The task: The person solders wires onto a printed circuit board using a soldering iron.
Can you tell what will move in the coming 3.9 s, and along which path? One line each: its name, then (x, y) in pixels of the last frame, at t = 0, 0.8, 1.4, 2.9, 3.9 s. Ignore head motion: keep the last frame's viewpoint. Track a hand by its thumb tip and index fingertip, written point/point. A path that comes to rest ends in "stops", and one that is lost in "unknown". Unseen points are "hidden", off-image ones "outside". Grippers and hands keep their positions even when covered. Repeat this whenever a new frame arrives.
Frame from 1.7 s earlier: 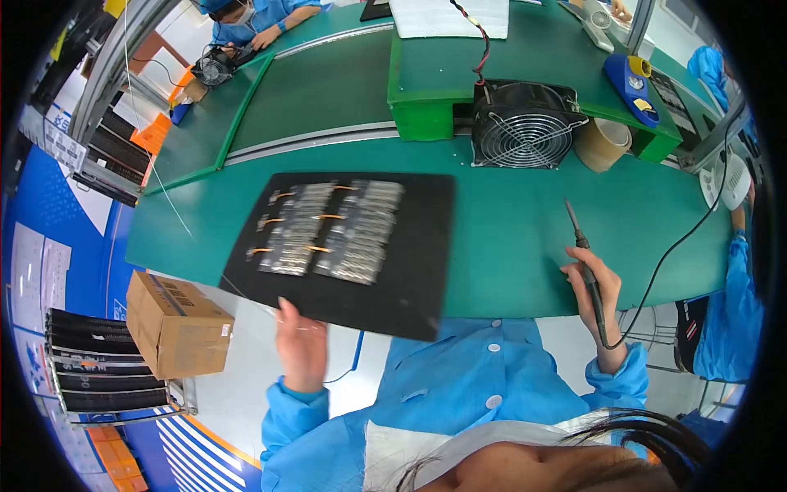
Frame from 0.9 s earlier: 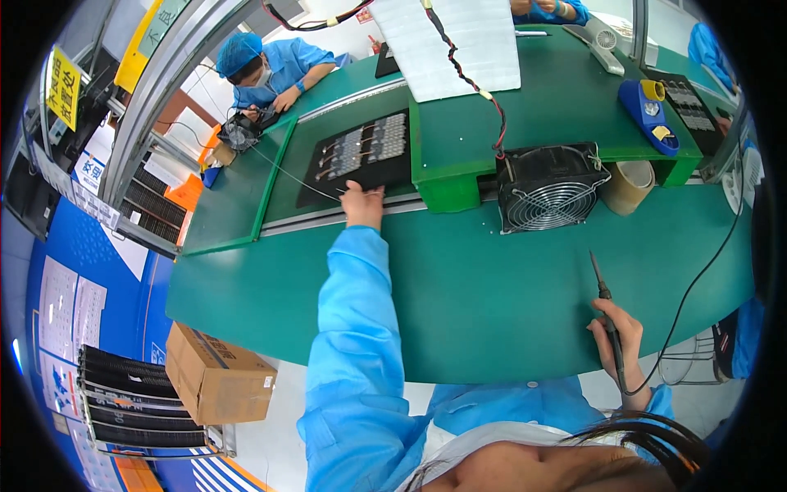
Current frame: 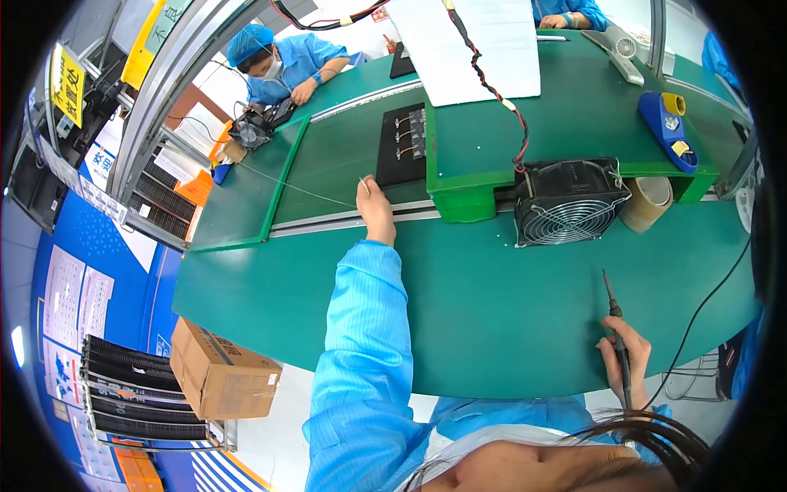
black tray of circuit boards: hidden hidden hidden (390, 56) (313, 167)
thin solder wire: (299, 189) (305, 196) (310, 209) (296, 226) (264, 244)
left hand: (369, 179)/(374, 178) (361, 196)/(376, 195) (364, 197)/(381, 198) (370, 196)/(344, 197) (291, 235)/(305, 225)

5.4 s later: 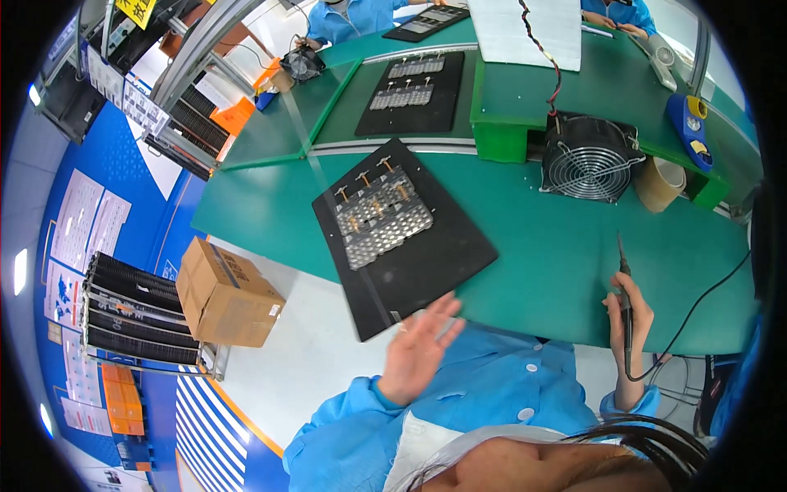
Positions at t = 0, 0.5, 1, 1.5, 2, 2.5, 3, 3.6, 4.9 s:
black tray of circuit boards: (396, 234) (412, 238) (449, 250) (511, 280) (554, 279) (557, 259) stops
soldering iron: (625, 295) (608, 309) (579, 302) (623, 341) (660, 325) (596, 299) (576, 281) (581, 259) (592, 246)
thin solder wire: (338, 221) (296, 183) (300, 193) (307, 146) (378, 127) (424, 165) (436, 170) (399, 212) (399, 180)
left hand: (410, 316)/(427, 298) (299, 203)/(307, 201) (335, 232)/(344, 238) (380, 269)/(389, 281) (453, 259)/(455, 277) (574, 327)/(578, 330) (554, 318)/(561, 326) (514, 292)/(528, 287) (487, 222)/(489, 217)
right hand: (612, 296)/(618, 275) (595, 311)/(599, 289) (569, 306)/(566, 283) (611, 332)/(620, 312) (654, 316)/(664, 298) (573, 320)/(578, 276) (557, 294)/(553, 258) (562, 271)/(551, 239) (564, 253)/(567, 226)

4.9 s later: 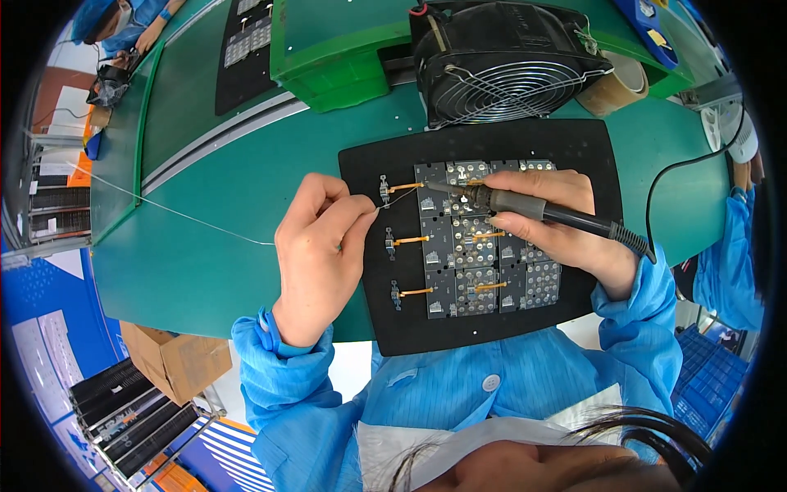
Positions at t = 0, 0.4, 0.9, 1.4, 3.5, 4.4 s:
soldering iron: (535, 209) (534, 209) (534, 211) (535, 208) (533, 209) (611, 234)
thin solder wire: (215, 228) (217, 228) (228, 204) (222, 216) hidden (186, 209)
left hand: (363, 213)/(363, 208) (365, 214)/(365, 209) (385, 204)/(386, 196) (391, 192)/(377, 191) unknown
right hand: (494, 228)/(488, 183) (495, 226)/(490, 183) (496, 225)/(489, 184) (496, 221)/(491, 180) (497, 229)/(491, 183) (577, 244)/(573, 208)

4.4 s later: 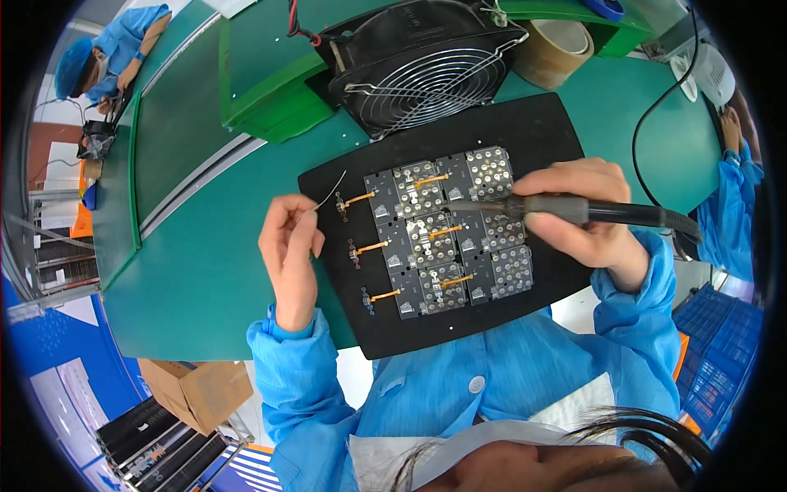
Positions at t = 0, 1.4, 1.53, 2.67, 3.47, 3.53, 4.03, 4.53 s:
soldering iron: (568, 209) (491, 262) (493, 262) (493, 262) (493, 261) (493, 261) (494, 257) (496, 254)
thin solder wire: (172, 248) (208, 301) (212, 305) (209, 277) (219, 269) (220, 269) (221, 270) (208, 266)
right hand: (531, 227)/(522, 190) (458, 276)/(440, 241) (460, 276)/(441, 240) (460, 280)/(444, 240) (460, 278)/(444, 240) stops

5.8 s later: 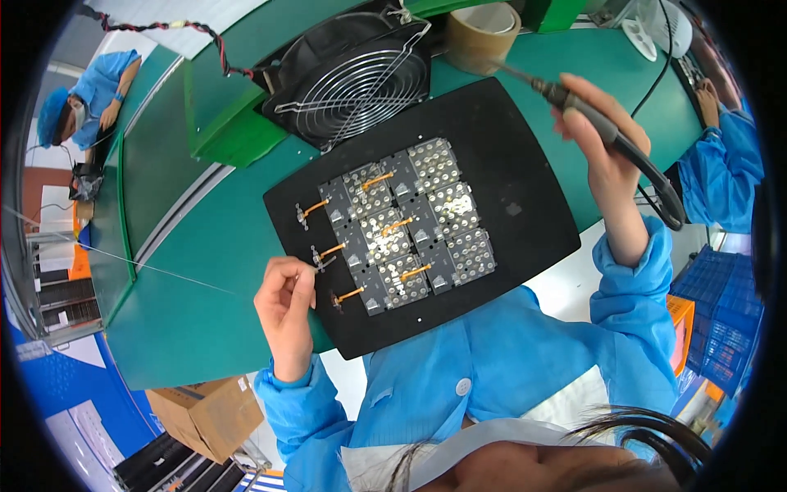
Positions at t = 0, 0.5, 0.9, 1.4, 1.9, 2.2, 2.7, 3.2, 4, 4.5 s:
soldering iron: (598, 123) (493, 179) (454, 274) (464, 290) (466, 290) (465, 290) (466, 287) (467, 283) stops
thin solder wire: (172, 274) (199, 294) (250, 303) (211, 332) (215, 324) (218, 312) (220, 307) (222, 290) (227, 294) (219, 300)
left hand: (309, 273)/(311, 274) (389, 300)/(400, 290) (397, 320)/(397, 306) (325, 326)/(320, 324) (334, 316)/(329, 313) (341, 306)/(337, 303) (360, 291)/(348, 281) (361, 285)/(355, 280) (361, 287)/(355, 284) (357, 291)/(351, 285)
right hand: (559, 119)/(558, 85) (487, 220)/(464, 179) (438, 291)/(394, 266) (440, 315)/(414, 273) (441, 305)/(418, 275) stops

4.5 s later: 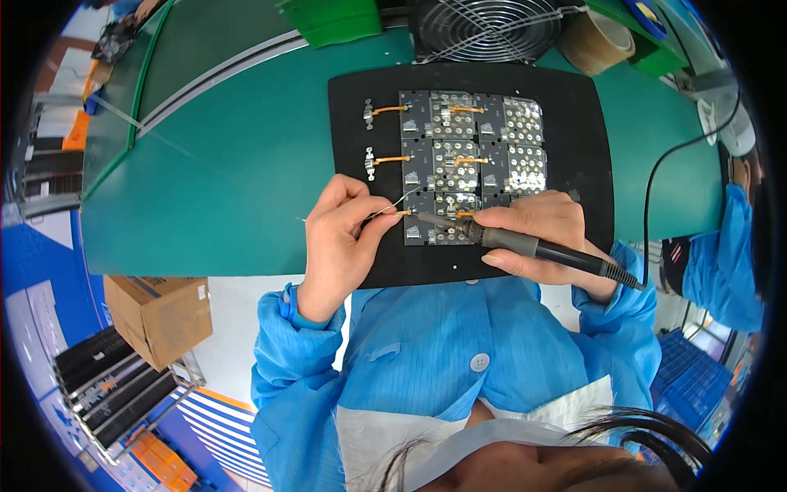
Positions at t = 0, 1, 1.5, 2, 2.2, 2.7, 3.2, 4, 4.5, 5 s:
soldering iron: (525, 245) (642, 115) (579, 156) stops
thin solder wire: (228, 182) (273, 47) (257, 73) (268, 71) (269, 72) (282, 73) (274, 89) (279, 91) stops
left hand: (387, 218)/(385, 209) (428, 123)/(435, 115) (421, 131)/(427, 122) (425, 132)/(433, 124) (427, 132)/(435, 122) (440, 128)/(451, 117) (440, 119)/(441, 108) stops
right hand: (486, 260)/(480, 217) (624, 100)/(638, 76) (537, 155)/(540, 120) stops

